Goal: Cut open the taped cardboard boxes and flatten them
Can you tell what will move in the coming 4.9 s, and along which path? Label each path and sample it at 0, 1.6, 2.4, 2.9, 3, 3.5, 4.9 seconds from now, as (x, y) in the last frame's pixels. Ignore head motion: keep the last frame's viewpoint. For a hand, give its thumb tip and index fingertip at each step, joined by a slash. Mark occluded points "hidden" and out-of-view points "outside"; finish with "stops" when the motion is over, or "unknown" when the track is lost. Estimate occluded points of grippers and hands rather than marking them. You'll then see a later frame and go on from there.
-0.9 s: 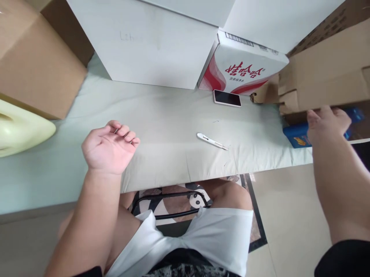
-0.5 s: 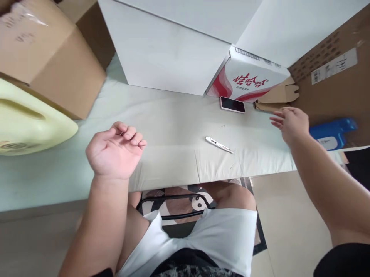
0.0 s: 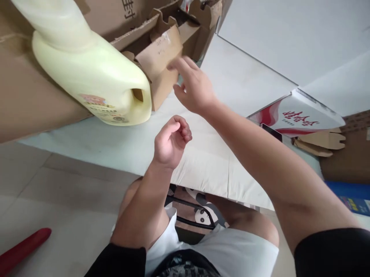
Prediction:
small taped cardboard box: (160, 68) (206, 153) (208, 161) (201, 165) (202, 162) (210, 166) (216, 171)
left hand: (182, 123)/(184, 128) (217, 127)/(202, 113) (206, 125)/(203, 131) (188, 119)/(204, 138) (178, 114)/(198, 139) (197, 141)/(215, 147) (218, 148)/(209, 126)
right hand: (182, 86)/(165, 71) (251, 182)/(248, 188) (259, 181)/(257, 190) (253, 190)/(248, 186) (258, 185)/(256, 175) (269, 175)/(258, 166) (262, 197)/(256, 184)

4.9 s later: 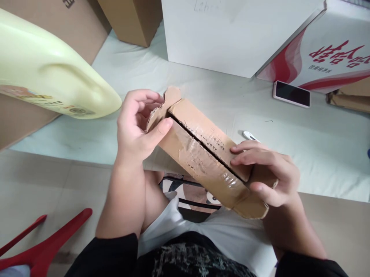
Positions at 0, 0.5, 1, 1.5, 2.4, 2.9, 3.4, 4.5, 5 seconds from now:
small taped cardboard box: (205, 154) (208, 153) (212, 147) (213, 146) (190, 133) (226, 86) (215, 118) (233, 135) (226, 132)
white utility knife: (250, 137) (250, 137) (250, 137) (250, 137) (250, 137) (250, 137) (250, 137) (316, 183) (273, 172)
left hand: (176, 128)/(159, 99) (161, 123)/(158, 103) (161, 125)/(158, 131) (164, 156)/(196, 123) (151, 100)/(146, 100) (183, 106)/(194, 128) (193, 128)/(197, 105) (215, 161)/(232, 130) (216, 158)/(229, 131)
right hand: (244, 188)/(236, 171) (268, 174)/(271, 137) (266, 162)/(255, 151) (259, 169)/(245, 135) (249, 143)/(225, 127) (257, 161)/(253, 122) (239, 148)/(229, 136) (271, 163)/(271, 156) (242, 149)/(244, 144)

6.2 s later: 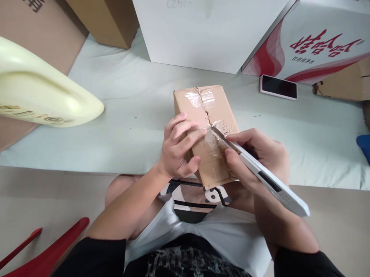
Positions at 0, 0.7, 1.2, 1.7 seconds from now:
white utility knife: (263, 173) (298, 193) (307, 141) (261, 128)
left hand: (199, 160)/(210, 132) (199, 161)/(207, 134) (194, 154)/(204, 132) unknown
right hand: (227, 151)/(226, 148) (240, 166)/(240, 171) (263, 129)/(269, 127) (226, 133)/(227, 122)

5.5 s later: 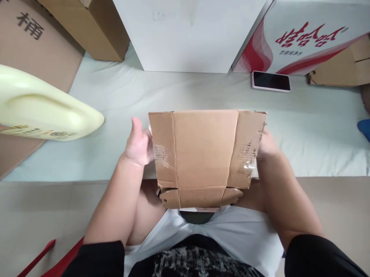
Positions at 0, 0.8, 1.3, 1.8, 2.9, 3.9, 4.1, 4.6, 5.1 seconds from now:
small taped cardboard box: (205, 155) (194, 91) outside hidden hidden hidden hidden hidden hidden
small taped cardboard box: (90, 27) (90, 27) (90, 27) (90, 27) (52, 2) (195, 133) (203, 143) (217, 131) (213, 119)
left hand: (153, 122)/(168, 129) (136, 111)/(137, 106) (151, 116)/(148, 115) (143, 119)/(140, 117) (120, 125)/(115, 127) (164, 115)/(157, 121) (168, 114)/(160, 119) (164, 133)/(157, 131) (168, 124)/(166, 98)
right hand: (237, 129)/(242, 134) (248, 124)/(246, 124) outside (330, 96)/(338, 104) (81, 35)/(74, 33) (227, 193)/(215, 175) (220, 204)/(205, 179) (260, 148)/(242, 134) (250, 121)/(246, 104)

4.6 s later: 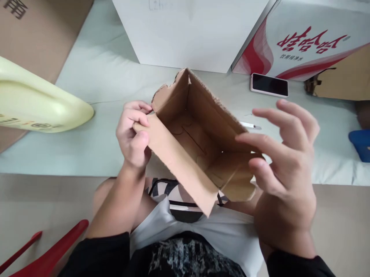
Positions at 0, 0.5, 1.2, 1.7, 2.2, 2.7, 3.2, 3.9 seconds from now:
small taped cardboard box: hidden (199, 126) (209, 129) (207, 141) (212, 143) (215, 140) (207, 108) (219, 118)
left hand: (150, 134)/(145, 131) (156, 126)/(158, 96) (174, 139)/(163, 128) (176, 133)/(163, 111) (168, 134)/(162, 131) (176, 127)/(185, 115) (129, 102)/(146, 98) (172, 129)/(167, 136)
right hand: (248, 158)/(232, 141) (242, 127)/(240, 110) (245, 128)/(243, 117) (256, 139)/(258, 126) (221, 155)/(215, 137) (236, 153)/(221, 150) (248, 130)/(225, 102) (216, 144)/(207, 135)

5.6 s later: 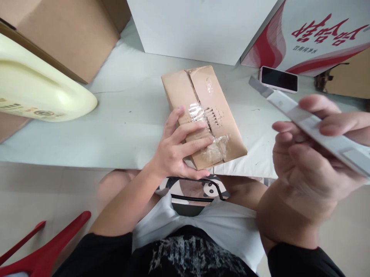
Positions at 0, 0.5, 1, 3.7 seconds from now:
small taped cardboard box: (202, 117) (202, 117) (201, 117) (199, 109)
white utility knife: hidden hidden (298, 160) (298, 120)
left hand: (209, 177)/(213, 144) (208, 178)/(213, 144) (208, 180)/(212, 144) (194, 166)/(184, 127)

